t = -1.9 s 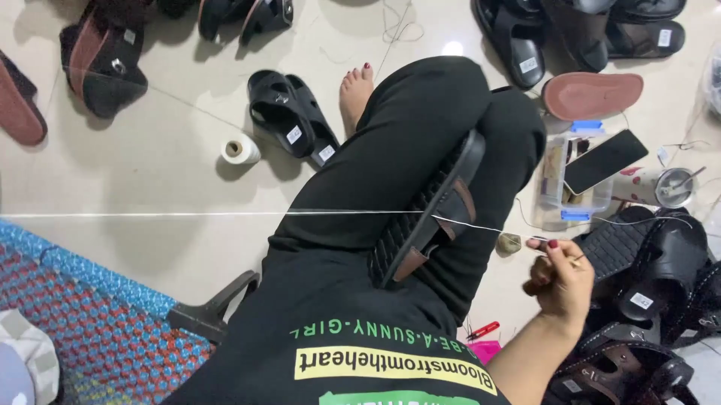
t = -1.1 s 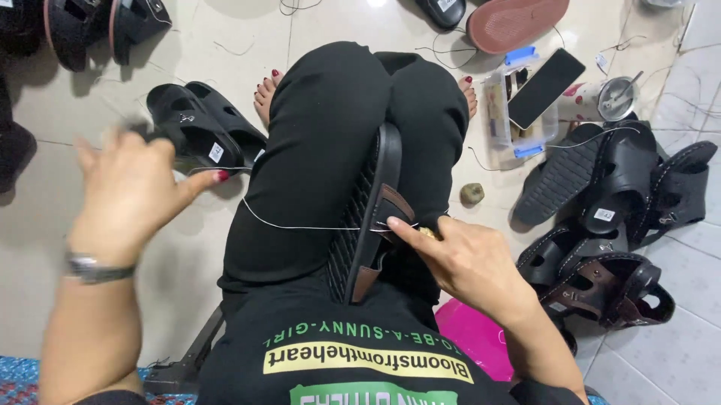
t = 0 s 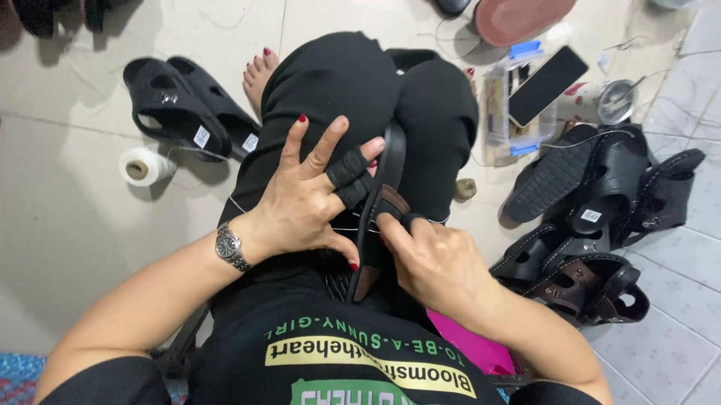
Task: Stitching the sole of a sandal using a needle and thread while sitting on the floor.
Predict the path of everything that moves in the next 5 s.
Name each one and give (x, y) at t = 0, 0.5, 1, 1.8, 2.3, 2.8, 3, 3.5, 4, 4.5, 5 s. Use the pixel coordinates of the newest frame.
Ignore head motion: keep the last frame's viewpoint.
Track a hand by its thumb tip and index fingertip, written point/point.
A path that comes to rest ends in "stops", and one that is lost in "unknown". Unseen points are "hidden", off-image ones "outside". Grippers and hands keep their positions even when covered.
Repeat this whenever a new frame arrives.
black sandal with brown straps: (377, 214) (376, 208) (390, 209) (391, 211) (391, 213) (390, 205) (390, 205) (390, 205) (390, 205) (381, 206) (383, 207)
wooden-handled stitching awl: (406, 227) (409, 228) (468, 275) (461, 241) (435, 239) (489, 226) (507, 221) (513, 207) (460, 231) (438, 225) (412, 217)
white stitching thread: (363, 231) (369, 224) (388, 225) (396, 223) (388, 216) (377, 208) (379, 213) (382, 218) (371, 216) stops
left hand: (366, 266)/(381, 169) (351, 238)/(366, 219) (378, 249)/(373, 197) (408, 265)/(382, 217) (378, 258)/(378, 208) (175, 141)/(145, 96) (314, 204)/(324, 187) (359, 231)/(318, 233) (192, 157)/(152, 171) (365, 246)/(386, 152) (373, 252)/(387, 159)
right hand: (399, 237)/(388, 212) (409, 229)/(403, 216) (461, 287)/(452, 248) (414, 244)/(417, 240) (446, 253)/(440, 234) (718, 280)/(719, 275) (508, 219)/(518, 231) (497, 213)/(489, 215) (466, 232)/(454, 198) (432, 239)/(404, 205) (407, 233)/(404, 208)

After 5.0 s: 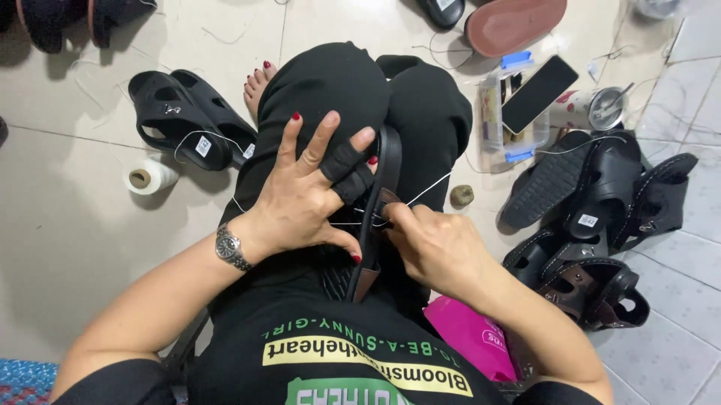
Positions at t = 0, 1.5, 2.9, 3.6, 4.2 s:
black sandal with brown straps: (372, 214) (387, 212) (382, 212) (369, 215) (375, 205)
wooden-handled stitching awl: (401, 223) (441, 233) (482, 193) (422, 232) (410, 217)
white stitching thread: (363, 224) (389, 217) (376, 219) (367, 225) (371, 219)
left hand: (365, 258)/(375, 168) (350, 246)/(347, 201) (268, 274)/(258, 282) (362, 255)/(374, 166) (337, 262)/(343, 252)
right hand: (397, 239)/(392, 214) (446, 241)/(430, 217) (459, 204)/(482, 159) (422, 248)/(391, 209) (405, 221)/(410, 219)

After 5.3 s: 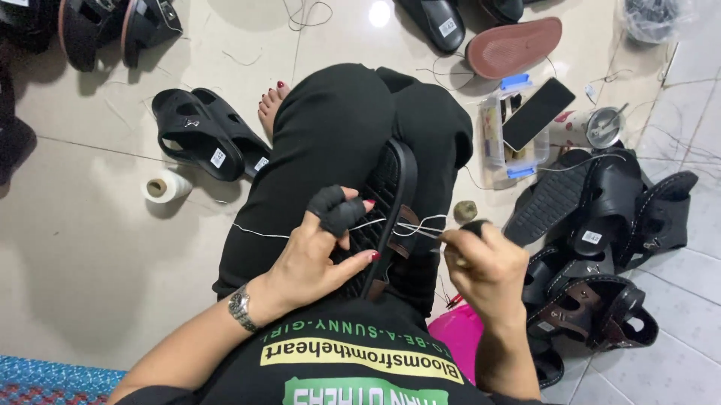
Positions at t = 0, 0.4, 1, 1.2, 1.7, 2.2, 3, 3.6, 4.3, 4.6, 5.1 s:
black sandal with brown straps: (383, 219) (370, 217) (370, 217) (370, 217) (370, 217) (368, 220) (371, 219) (376, 221) (370, 222) stops
wooden-handled stitching awl: (453, 242) (679, 254) (485, 235) (495, 183) (438, 225) (433, 224) (408, 217) (482, 273) (592, 231) (516, 227) (488, 194)
white stitching thread: (389, 224) (378, 220) (404, 227) (397, 216) (379, 219) (379, 219) (375, 212) (385, 219) (379, 215) (385, 216) (398, 216)
left hand: (372, 253)/(370, 198) (206, 165)/(182, 163) (369, 256)/(394, 226) (352, 237)/(314, 251) (264, 174)/(250, 123) (374, 244)/(385, 155) (360, 229)/(368, 209) (371, 242)/(365, 190) (255, 185)/(234, 171) (312, 201)/(326, 177) (373, 230)/(327, 236)
right hand: (446, 243)/(437, 239) (649, 226)/(652, 225) (445, 254)/(443, 249) (457, 175)/(458, 176) (434, 238)/(412, 207) (430, 237)/(402, 202) (408, 221)/(405, 214) (459, 290)/(452, 240) (560, 198)/(548, 203) (511, 215)/(519, 188) (464, 193)/(454, 199)

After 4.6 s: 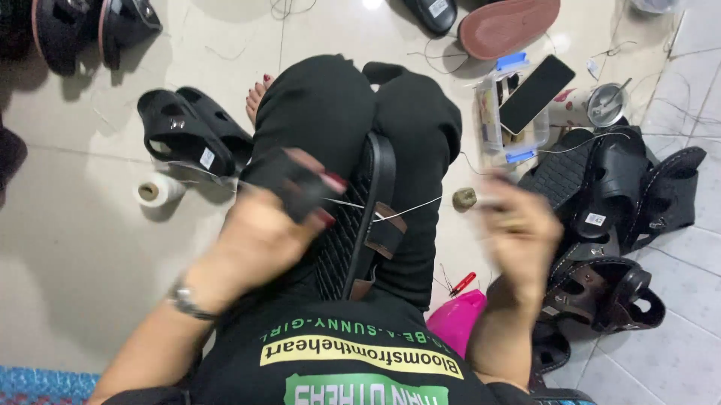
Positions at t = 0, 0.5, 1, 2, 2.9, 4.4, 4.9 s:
black sandal with brown straps: (362, 219) (362, 219) (362, 219) (364, 211) (368, 212) (380, 208) (370, 179)
wooden-handled stitching awl: (509, 219) (479, 188) (449, 215) (400, 208) (439, 207) (473, 187) (400, 150)
white stitching thread: (374, 215) (386, 215) (370, 220) (374, 204) (373, 201) (389, 196) (265, 256)
left hand: (297, 203)/(309, 178) (362, 229)/(316, 237) (190, 171)/(158, 195) (322, 255)/(333, 247) (357, 242)/(333, 175) (336, 261)/(303, 282) (375, 258)/(341, 231)
right hand: (504, 208)/(511, 180) (453, 189)/(444, 194) (451, 219)/(427, 184) (393, 209)/(396, 197) (415, 204)/(428, 183) (444, 177)/(445, 189) (365, 154)/(385, 111)

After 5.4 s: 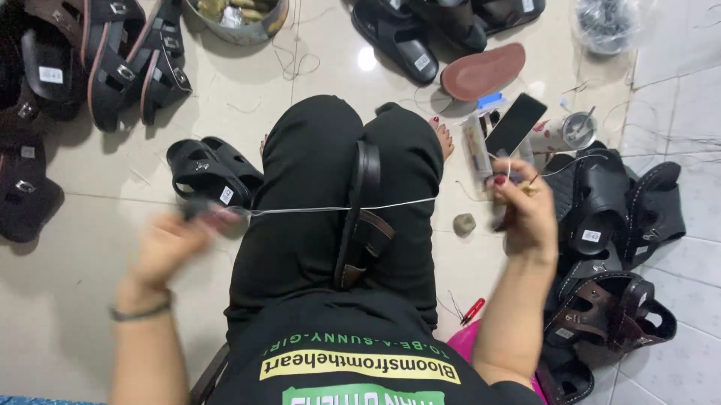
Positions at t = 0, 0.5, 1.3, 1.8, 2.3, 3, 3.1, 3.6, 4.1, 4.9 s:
wooden-handled stitching awl: (523, 187) (402, 228) (373, 232) (381, 220) (428, 230) (607, 220) (463, 208) (447, 188) (415, 227) (383, 220)
white stitching thread: (358, 208) (353, 226) (337, 227) (342, 215) (357, 212) (357, 208) (362, 210) (366, 213) (355, 221) (348, 218)
left hand: (237, 256)/(252, 229) (337, 251)/(350, 164) (321, 232)/(311, 206) (357, 243)/(341, 221) (328, 233)/(309, 174) (186, 167)/(151, 124) (303, 207)/(304, 180) (344, 236)/(303, 245) (229, 177)/(196, 184) (327, 222)/(312, 203)
right hand: (496, 194)/(496, 171) (400, 234)/(372, 214) (370, 234)/(367, 212) (381, 228)/(367, 215) (395, 242)/(416, 201) (603, 195)/(640, 179) (466, 194)/(470, 182) (421, 185)/(417, 195) (410, 234)/(389, 210) (376, 226)/(373, 201)

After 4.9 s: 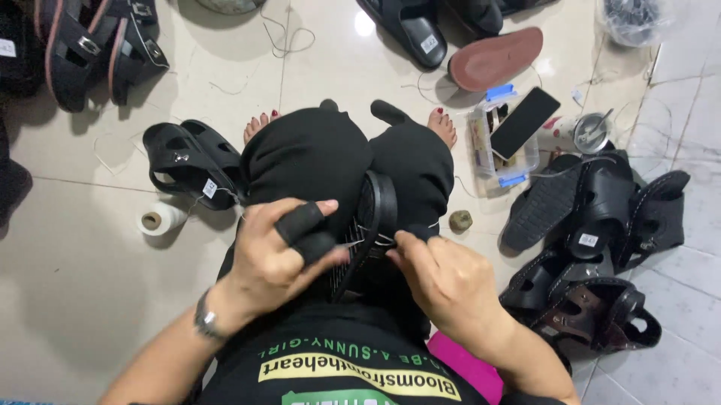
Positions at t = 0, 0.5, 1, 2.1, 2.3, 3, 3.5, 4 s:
black sandal with brown straps: (367, 234) (377, 226) (371, 233) (379, 238) (379, 238) (375, 240) (372, 236) (382, 229)
wooden-handled stitching awl: (403, 245) (412, 240) (446, 251) (482, 225) (475, 192) (435, 238) (414, 239) (433, 248)
white stitching thread: (365, 241) (365, 230) (376, 231) (385, 238) (381, 230) (377, 231) (373, 233) (381, 228)
left hand: (342, 243)/(327, 224) (376, 248)/(351, 240) (349, 252)/(330, 192) (374, 264)/(357, 233) (341, 294)/(300, 301) (361, 257)/(378, 181) (348, 246)/(316, 241) (384, 247)/(364, 231)
right hand: (394, 249)/(394, 225) (411, 249)/(391, 234) (415, 250)/(431, 217) (461, 244)/(453, 244) (455, 188)/(453, 193) (429, 245)/(402, 225) (410, 238)/(409, 217) (441, 261)/(412, 239)

